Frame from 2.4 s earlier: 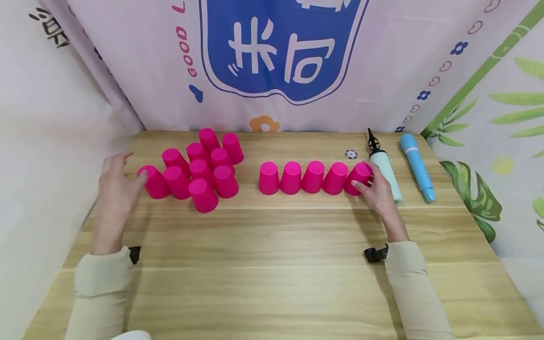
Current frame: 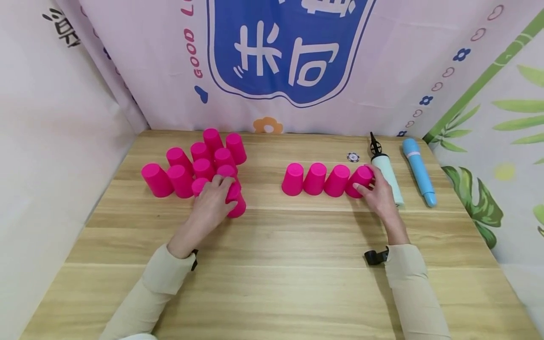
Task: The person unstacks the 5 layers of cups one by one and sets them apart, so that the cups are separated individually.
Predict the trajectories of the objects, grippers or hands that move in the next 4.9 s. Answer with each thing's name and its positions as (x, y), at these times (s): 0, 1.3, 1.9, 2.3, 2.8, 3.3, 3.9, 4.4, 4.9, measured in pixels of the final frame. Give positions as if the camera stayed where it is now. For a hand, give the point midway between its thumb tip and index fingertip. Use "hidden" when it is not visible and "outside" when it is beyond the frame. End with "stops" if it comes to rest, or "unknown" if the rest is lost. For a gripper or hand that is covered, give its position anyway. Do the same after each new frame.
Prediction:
pink plastic cup: (292, 179) (285, 176) (225, 165) (186, 171) (165, 186) (176, 199) stops
left hand: (229, 191) (279, 167) (222, 156) (183, 163) (158, 178) (166, 191) (168, 193) (239, 164) (314, 172)

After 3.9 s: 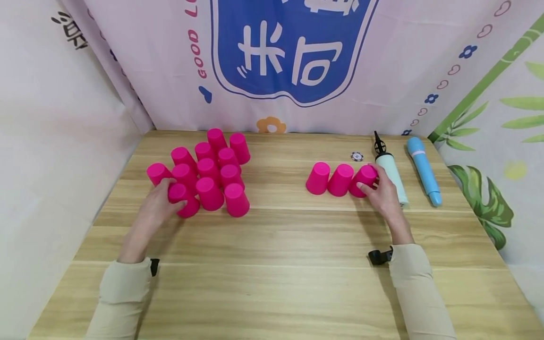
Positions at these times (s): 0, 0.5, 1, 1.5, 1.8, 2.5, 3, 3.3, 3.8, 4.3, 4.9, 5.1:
pink plastic cup: (318, 178) (318, 178) (321, 179) (319, 182) (290, 174) (255, 166) (255, 164) (250, 160) stops
pink plastic cup: (340, 179) (340, 179) (340, 179) (340, 179) (340, 179) (340, 179) (340, 179) (340, 179) (342, 180) (340, 181) (293, 181) (273, 179)
left hand: (173, 192) (242, 163) (317, 171) (314, 172) (285, 163) (249, 153) (250, 152) (299, 159) (338, 171) (336, 173) (290, 173) (271, 170)

